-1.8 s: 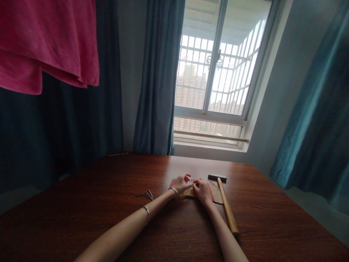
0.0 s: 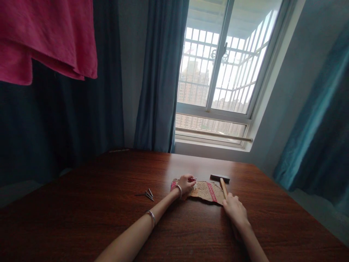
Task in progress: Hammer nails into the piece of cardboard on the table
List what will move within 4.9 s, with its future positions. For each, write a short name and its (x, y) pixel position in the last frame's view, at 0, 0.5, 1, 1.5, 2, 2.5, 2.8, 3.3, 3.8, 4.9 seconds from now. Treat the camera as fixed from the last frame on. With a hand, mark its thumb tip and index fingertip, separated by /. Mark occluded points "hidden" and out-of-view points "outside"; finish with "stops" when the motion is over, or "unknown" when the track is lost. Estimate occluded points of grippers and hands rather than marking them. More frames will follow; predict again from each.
wooden-handled hammer: (227, 199) (227, 192) (221, 192) (219, 198) (220, 198) (221, 198) (221, 198) (221, 199) (219, 199) (223, 201)
right hand: (226, 199)/(227, 200) (222, 189)/(221, 188) (217, 193)/(214, 191) (217, 201)/(212, 196) (218, 201)/(213, 198) (218, 201)/(214, 197) (218, 201)/(213, 196) (217, 202)/(214, 200) (216, 202)/(214, 200) (222, 203)/(219, 194)

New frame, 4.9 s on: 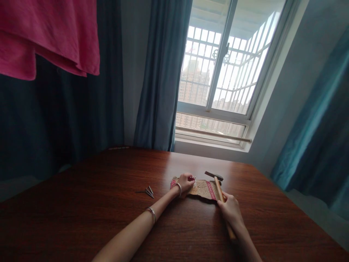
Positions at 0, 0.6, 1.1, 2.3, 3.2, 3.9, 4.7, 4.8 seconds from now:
metal nail: (140, 191) (140, 191) (140, 191) (143, 191) (193, 207) (200, 182) (197, 181) (197, 180)
left hand: (194, 181)/(194, 181) (194, 181)/(194, 182) (196, 172)/(195, 167) (140, 192)/(139, 194) (195, 204)/(193, 207) (183, 189)/(182, 193) stops
right hand: (221, 201)/(217, 193) (220, 202)/(220, 198) (218, 198)/(221, 194) (222, 196)/(222, 196) (196, 203)/(193, 202) (201, 177)/(200, 179) (198, 177)/(196, 176) (197, 177)/(196, 176)

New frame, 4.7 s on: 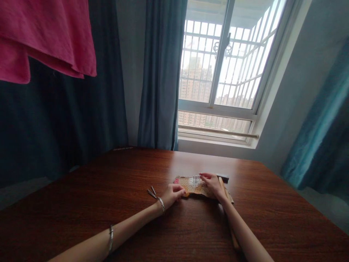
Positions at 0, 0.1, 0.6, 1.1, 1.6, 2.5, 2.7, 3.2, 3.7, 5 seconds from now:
wooden-handled hammer: (226, 202) (226, 202) (226, 202) (226, 202) (226, 202) (227, 202) (227, 202) (227, 201) (228, 189) (224, 192)
left hand: (186, 191)/(185, 195) (186, 191)/(185, 195) (196, 180)/(196, 176) (200, 178)/(199, 177) stops
right hand: (201, 176)/(199, 175) (201, 176)/(199, 175) (201, 179)/(199, 179) (201, 180)/(199, 182) (203, 180)/(200, 181) (223, 193)/(223, 194) (223, 193)/(223, 190) (223, 193)/(223, 188) (221, 179)/(220, 180) (221, 181)/(219, 182)

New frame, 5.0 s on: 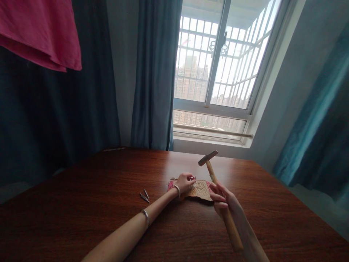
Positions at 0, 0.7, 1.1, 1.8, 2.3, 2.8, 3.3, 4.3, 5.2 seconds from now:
wooden-handled hammer: (219, 194) (220, 198) (218, 200) (219, 200) (218, 200) (218, 200) (219, 200) (223, 200) (222, 203)
right hand: (217, 184)/(215, 184) (213, 189)/(208, 182) (210, 191)/(207, 182) (210, 191)/(206, 182) (210, 191)/(206, 181) (209, 192)/(205, 182) (209, 191)/(206, 181) (213, 191)/(210, 182) (218, 198)/(217, 185)

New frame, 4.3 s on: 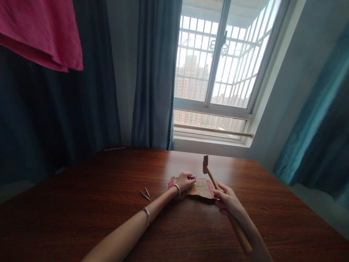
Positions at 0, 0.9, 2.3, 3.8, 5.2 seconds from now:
metal nail: (147, 192) (147, 192) hidden (162, 181) (197, 200)
left hand: (196, 180)/(195, 180) (195, 181)/(195, 179) (163, 171)/(161, 177) (162, 185)/(161, 185) (198, 207)/(197, 206)
right hand: (213, 190)/(210, 180) (218, 197)/(217, 183) (221, 190)/(223, 190) (211, 190)/(207, 187) (200, 194)/(198, 195)

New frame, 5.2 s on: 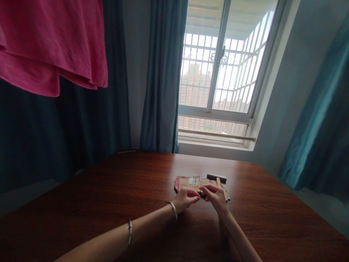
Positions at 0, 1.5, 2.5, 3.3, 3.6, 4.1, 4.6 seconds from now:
wooden-handled hammer: (222, 199) (222, 199) (222, 199) (221, 199) (224, 196) (223, 191) (223, 191)
metal nail: (200, 192) (199, 179) stops
left hand: (201, 199)/(200, 200) (198, 177)/(198, 169) (201, 178)/(201, 178) stops
right hand: (203, 187)/(201, 189) (200, 176)/(199, 177) (202, 180)/(199, 181) (217, 192)/(218, 178) (218, 188)/(217, 183) (217, 186)/(214, 181) (216, 187)/(212, 182)

